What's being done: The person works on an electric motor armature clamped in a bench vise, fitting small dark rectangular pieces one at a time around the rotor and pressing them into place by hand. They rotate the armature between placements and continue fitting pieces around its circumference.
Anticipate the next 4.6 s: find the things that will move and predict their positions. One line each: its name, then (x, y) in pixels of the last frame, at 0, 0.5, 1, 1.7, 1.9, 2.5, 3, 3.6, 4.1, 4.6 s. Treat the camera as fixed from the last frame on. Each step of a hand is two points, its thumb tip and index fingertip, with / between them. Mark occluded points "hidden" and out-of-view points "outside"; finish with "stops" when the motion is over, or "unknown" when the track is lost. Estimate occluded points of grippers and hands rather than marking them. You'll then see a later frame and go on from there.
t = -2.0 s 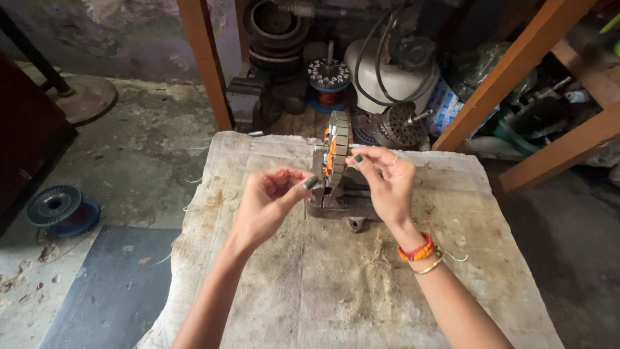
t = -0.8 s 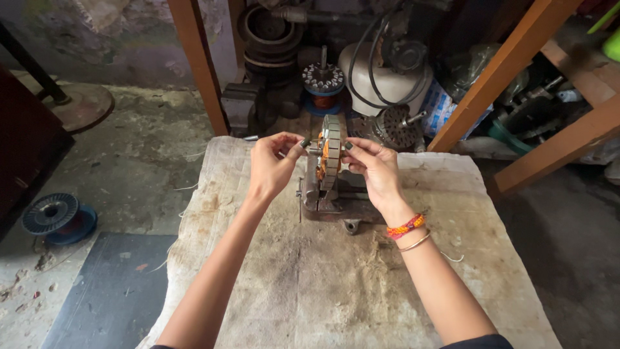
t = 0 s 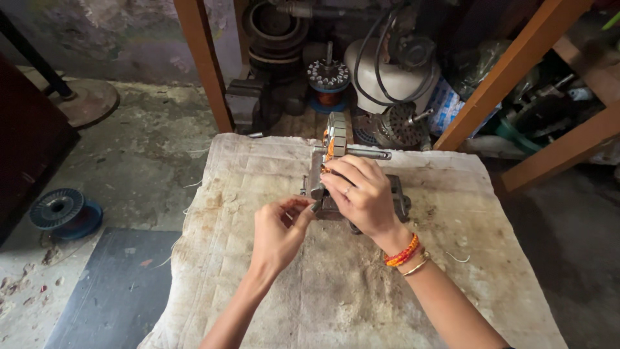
thin copper winding wire: (320, 192) (336, 163) (336, 139) (319, 171) (313, 192) (337, 167) (338, 138) (330, 141) (313, 177) (328, 186)
left hand: (308, 209)/(311, 202) (315, 170)/(319, 161) (315, 138)/(319, 129) (299, 188)/(301, 184) (306, 208)/(309, 197) (320, 182)/(323, 171) (319, 136)/(321, 131) (308, 142)/(311, 134) (293, 197)/(294, 192) (309, 202)/(313, 193)
right hand: (325, 180)/(324, 175) (358, 157)/(353, 158) (357, 144)/(355, 147) (353, 158)/(348, 149) (321, 188)/(312, 177) (357, 156)/(354, 148) (356, 143)/(354, 138) (350, 146)/(347, 138) (359, 156)/(353, 147) (341, 175)/(338, 170)

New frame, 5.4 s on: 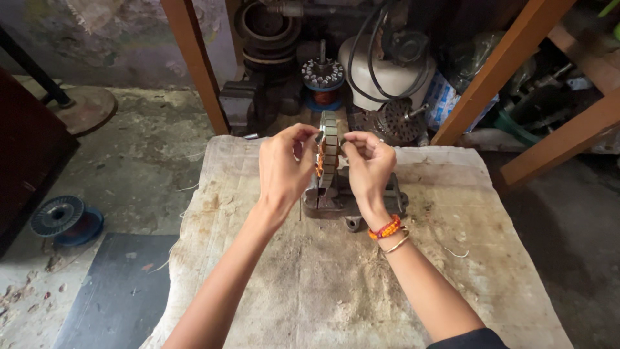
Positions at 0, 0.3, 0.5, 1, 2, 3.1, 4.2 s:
thin copper winding wire: (330, 138) (326, 137) (323, 144) (312, 180) (328, 139) (312, 165) (327, 142)
left hand: (312, 138)/(313, 131) (306, 137)/(307, 132) (301, 151)/(304, 145) (294, 202)/(296, 201) (301, 143)/(306, 134) (288, 181)/(291, 179) (304, 147)/(308, 136)
right hand: (347, 143)/(346, 138) (346, 143)/(345, 136) (345, 144)/(341, 135) (347, 165)/(335, 157) (355, 145)/(354, 143) (351, 151)/(347, 140) (351, 146)/(349, 139)

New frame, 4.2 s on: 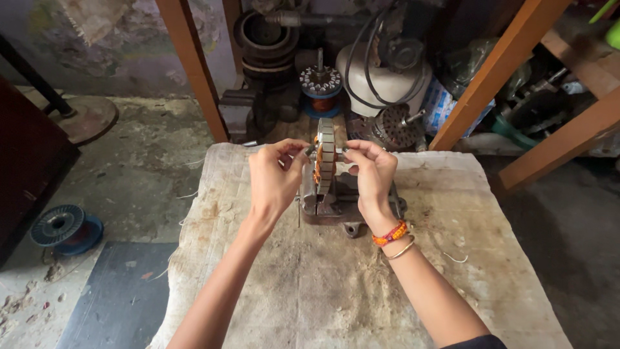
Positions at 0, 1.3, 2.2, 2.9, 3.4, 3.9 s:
thin copper winding wire: (325, 148) (311, 202) (327, 143) (316, 172) (323, 191) (330, 162)
left hand: (303, 153)/(306, 143) (304, 218)/(306, 213) (306, 149)/(307, 140) (297, 184)/(299, 182) (315, 206)/(316, 198) (304, 169)/(310, 159)
right hand: (350, 152)/(348, 145) (318, 194)/(310, 185) (349, 147)/(346, 141) (350, 161)/(343, 155) (329, 181)/(324, 173) (349, 159)/(348, 152)

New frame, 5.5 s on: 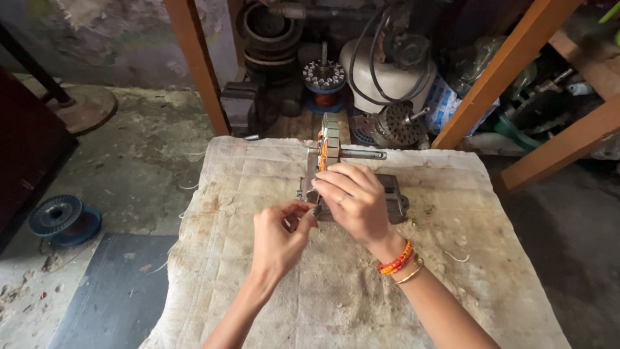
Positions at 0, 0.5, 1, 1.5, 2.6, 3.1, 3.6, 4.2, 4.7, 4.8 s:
thin copper winding wire: (317, 197) (338, 169) (325, 142) (317, 149) (338, 181) (327, 185) (336, 166) (327, 140) (324, 143) (321, 142)
left hand: (307, 213)/(312, 204) (316, 192)/(319, 182) (300, 145)/(301, 138) (295, 155)/(295, 151) (322, 197)/(325, 187) (313, 200)/(315, 189) (311, 184)/(314, 174) (307, 141)/(309, 132) (301, 146)/(303, 138) (301, 145)/(304, 139)
right hand: (318, 187)/(314, 179) (360, 150)/(357, 143) (351, 143)/(348, 136) (349, 153)/(347, 142) (350, 161)/(345, 153) (335, 171)/(330, 162) (357, 154)/(352, 148) (350, 145)/(349, 138) stops

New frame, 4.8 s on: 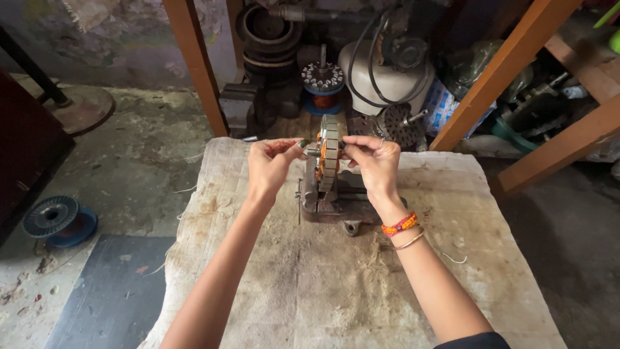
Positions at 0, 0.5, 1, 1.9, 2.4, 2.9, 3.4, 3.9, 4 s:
thin copper winding wire: (320, 143) (312, 169) (319, 199) (326, 139) (318, 178) (330, 188) (326, 144) (312, 152) (311, 158)
left hand: (300, 147)/(302, 141) (289, 182)/(290, 188) (315, 214)/(320, 210) (304, 141)/(306, 131) (297, 195)/(300, 192) (318, 206)/(322, 197) (299, 146)/(304, 141) (288, 163)/(290, 159) (285, 171)/(288, 167)
right hand: (347, 147)/(345, 139) (346, 154)/(340, 143) (321, 191)/(319, 185) (350, 145)/(348, 140) (352, 161)/(346, 152) (340, 179)/(334, 168) (358, 149)/(355, 140) (347, 149)/(345, 140) (349, 148)/(347, 139)

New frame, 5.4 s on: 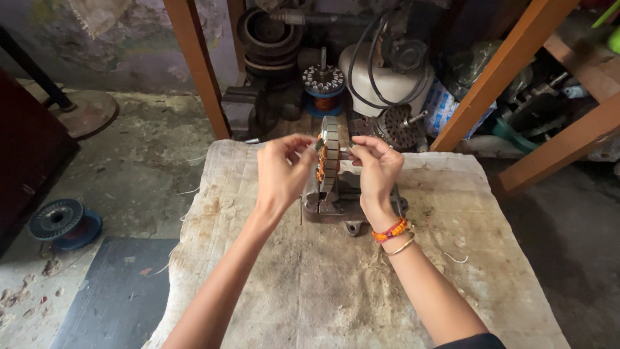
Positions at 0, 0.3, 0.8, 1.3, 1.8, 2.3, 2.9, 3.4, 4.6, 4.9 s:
thin copper winding wire: (332, 144) (321, 147) (313, 183) (332, 183) (332, 142) (323, 147) (322, 187) (335, 163) (317, 189) (332, 178)
left hand: (312, 148)/(315, 141) (299, 150)/(299, 144) (293, 200)/(295, 193) (316, 201)/(320, 190) (312, 143)/(313, 136) (297, 150)/(301, 146) (315, 199)/(314, 193) (320, 171)/(321, 165) (309, 202)/(310, 193) (318, 191)/(319, 183)
right hand: (355, 145)/(354, 139) (347, 148)/(345, 140) (343, 171)/(331, 165) (349, 168)/(344, 161) (357, 147)/(355, 141) (348, 150)/(346, 140) (326, 182)/(323, 177) (353, 157)/(351, 153) (322, 187)/(315, 178) (345, 165)/(341, 159)

